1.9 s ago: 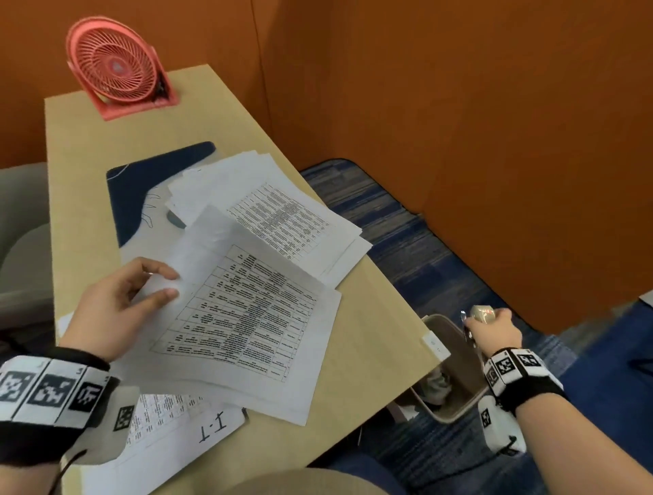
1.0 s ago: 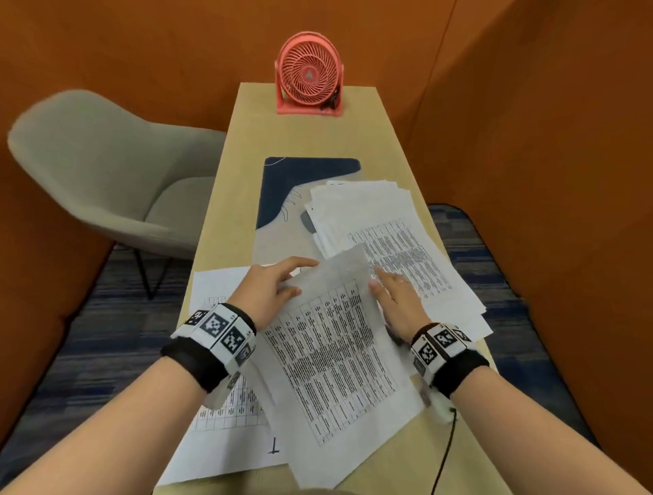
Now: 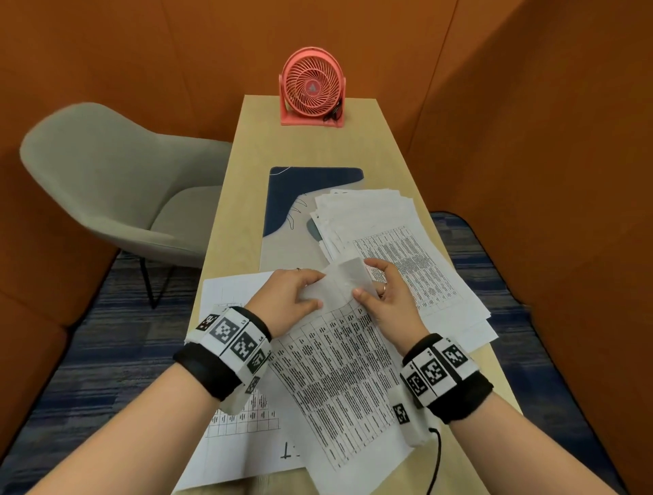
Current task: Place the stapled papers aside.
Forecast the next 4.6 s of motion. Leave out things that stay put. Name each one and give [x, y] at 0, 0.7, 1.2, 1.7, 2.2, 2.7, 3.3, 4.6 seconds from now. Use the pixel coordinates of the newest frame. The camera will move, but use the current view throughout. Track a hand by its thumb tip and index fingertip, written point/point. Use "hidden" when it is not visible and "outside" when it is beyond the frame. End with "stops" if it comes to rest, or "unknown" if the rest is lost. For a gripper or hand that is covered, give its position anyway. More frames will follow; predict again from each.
gray-beige stapler: hidden hidden hidden hidden hidden [409, 331] [381, 219] [347, 260]
set of printed table sheets: [340, 378] [317, 310] [272, 309] [273, 299] [315, 377] [318, 382] [316, 382] [320, 390]
left hand: [324, 299]/[331, 277] [249, 252]/[178, 218] [225, 272]/[220, 257] [218, 251]/[210, 236] [283, 283]/[286, 274] [297, 292]/[307, 286] [304, 290]/[314, 285] [310, 298]/[320, 289]
right hand: [351, 287]/[362, 260] [360, 284]/[357, 278] [312, 287]/[315, 269] [317, 278]/[320, 265] [327, 327]/[333, 320] [414, 337]/[423, 337] [356, 224]/[387, 215] [330, 268]/[347, 221]

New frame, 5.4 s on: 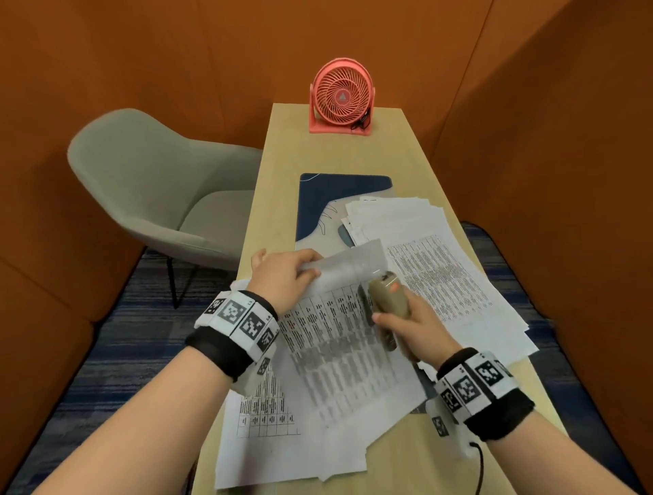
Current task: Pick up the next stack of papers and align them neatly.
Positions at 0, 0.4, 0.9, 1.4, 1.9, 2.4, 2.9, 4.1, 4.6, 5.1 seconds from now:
gray-beige stapler: [387, 308] [360, 311] [333, 335] [473, 328] [508, 331] [502, 337] [511, 323] [439, 297] [421, 302] [356, 309]
set of printed table sheets: [339, 352] [307, 362] [300, 371] [293, 356] stops
set of printed table sheets: [436, 276] [436, 276] [436, 276] [436, 276] [464, 270] [479, 269] [487, 297] [400, 327] [372, 343] [360, 363]
left hand: [315, 260]/[321, 260] [264, 318]/[235, 303] [253, 360]/[235, 341] [395, 321]/[392, 309] [442, 314]/[411, 316] [455, 314]/[445, 318] [423, 335]/[426, 315] [339, 280]/[289, 244] [320, 305]/[318, 312] [328, 300]/[335, 317]
right hand: [370, 315]/[374, 295] [345, 308]/[349, 306] [321, 335]/[327, 333] [456, 331]/[467, 336] [499, 333]/[508, 331] [490, 342]/[497, 339] [495, 317]/[497, 319] [420, 301]/[428, 283] [404, 309]/[411, 280] [341, 313]/[345, 271]

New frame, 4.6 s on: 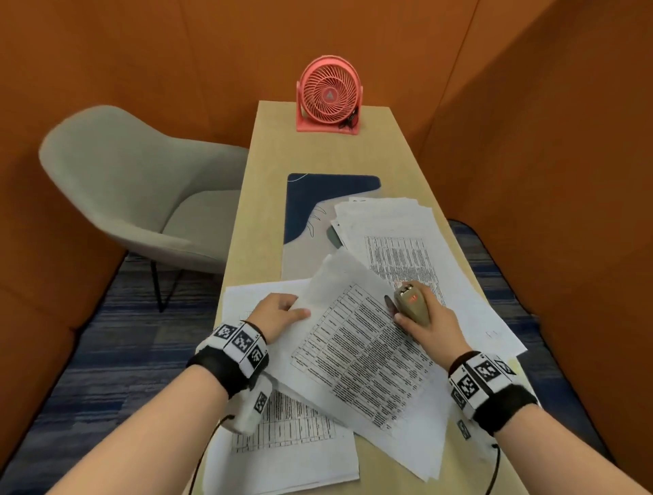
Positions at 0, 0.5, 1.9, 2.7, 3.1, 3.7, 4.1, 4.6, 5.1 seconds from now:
gray-beige stapler: [411, 307] [345, 317] [341, 347] [352, 335] [409, 348] outside outside [471, 345] [423, 341]
set of printed table sheets: [362, 357] [356, 381] [359, 375] [366, 413] [378, 404] [391, 384] [406, 390] [381, 384] [363, 371]
left hand: [309, 312]/[307, 319] [317, 308]/[324, 325] [321, 338]/[327, 346] [324, 349]/[333, 349] [317, 338]/[328, 337] [338, 336]/[342, 315] [364, 334]/[361, 313] [342, 304]/[358, 281] [325, 296]/[348, 274]
right hand: [394, 315]/[401, 285] [331, 321]/[334, 278] [332, 346]/[328, 324] [327, 342]/[337, 319] [379, 338]/[391, 320] outside outside [468, 348]/[473, 307] [407, 291]/[399, 284]

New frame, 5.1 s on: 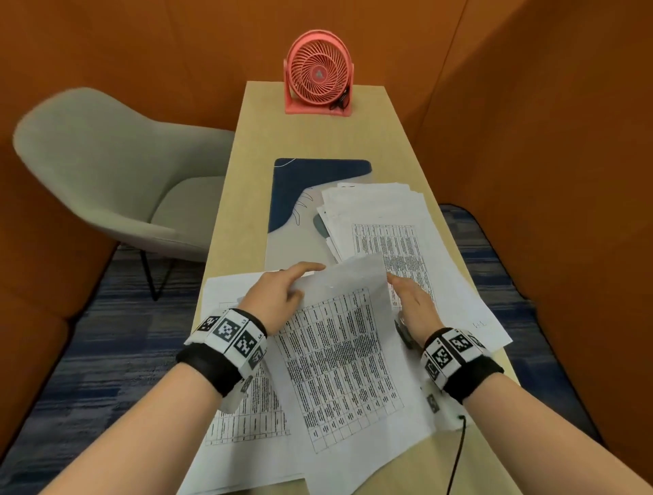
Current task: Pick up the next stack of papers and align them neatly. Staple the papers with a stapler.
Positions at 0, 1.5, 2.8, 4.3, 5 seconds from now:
gray-beige stapler: [404, 333] hidden hidden [406, 232] [372, 259]
set of printed table sheets: [340, 365] [325, 358] [288, 352] [326, 386] [322, 404]
left hand: [300, 289]/[324, 265] [278, 282]/[255, 225] [243, 271]/[240, 265] [312, 287]/[318, 289] [317, 293]/[324, 291]
right hand: [389, 282]/[382, 274] [350, 309]/[355, 306] [357, 248]/[352, 242] [384, 223]/[394, 212] [353, 252]/[377, 224]

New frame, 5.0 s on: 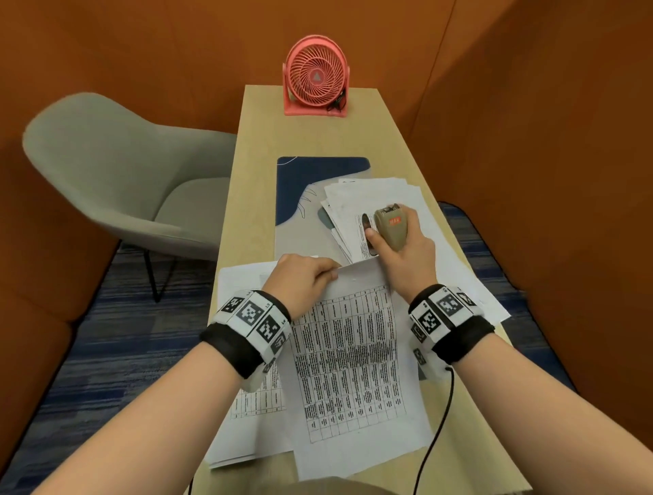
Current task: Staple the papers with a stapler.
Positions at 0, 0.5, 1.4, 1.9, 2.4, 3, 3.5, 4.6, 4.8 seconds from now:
gray-beige stapler: [389, 230] [390, 233] [338, 303] [312, 320] [440, 294] [453, 297] [459, 275] [372, 281] [360, 295]
set of printed table sheets: [347, 362] [348, 368] [297, 336] [281, 351] [261, 348] stops
set of printed table sheets: [393, 240] [393, 240] [393, 240] [393, 240] [393, 240] [409, 237] [405, 239] [314, 301] [306, 312]
left hand: [335, 269]/[340, 269] [335, 273]/[341, 271] [249, 281]/[219, 263] [239, 323]/[212, 316] [349, 289]/[354, 288] [366, 283]/[361, 280] [333, 302]/[334, 299] [275, 266]/[249, 215] [288, 270]/[276, 231]
right hand: [368, 228]/[387, 205] [370, 230]/[393, 197] [319, 292]/[324, 296] [291, 317]/[302, 322] [421, 286]/[431, 296] [438, 292]/[443, 298] [443, 265]/[443, 265] [360, 294]/[365, 286] [350, 315]/[351, 300]

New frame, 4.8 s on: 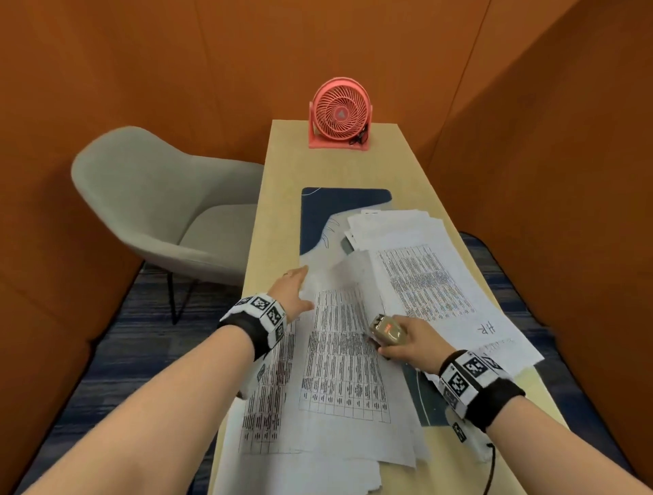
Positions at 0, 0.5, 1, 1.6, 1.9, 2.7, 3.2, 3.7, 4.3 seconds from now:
gray-beige stapler: [389, 332] [411, 329] [388, 306] [375, 282] [380, 299] [382, 319] [385, 326] [372, 342] [367, 334]
set of printed table sheets: [344, 352] [354, 344] [362, 347] [380, 333] [370, 356] [380, 377] [383, 394] [375, 391] [368, 399]
left hand: [315, 302]/[304, 262] [333, 278]/[329, 266] [338, 271]/[330, 283] [345, 265]/[354, 280] [346, 284]/[357, 295] [356, 313]/[363, 322] [361, 328]/[368, 336] [349, 333]/[351, 343] [341, 356]/[352, 343]
right hand: [378, 352]/[380, 336] [400, 352]/[396, 332] [366, 313]/[373, 272] [351, 283]/[366, 252] [357, 305]/[368, 272] [355, 325]/[364, 284] [356, 338]/[367, 307] [348, 351]/[355, 317] [339, 342]/[352, 315]

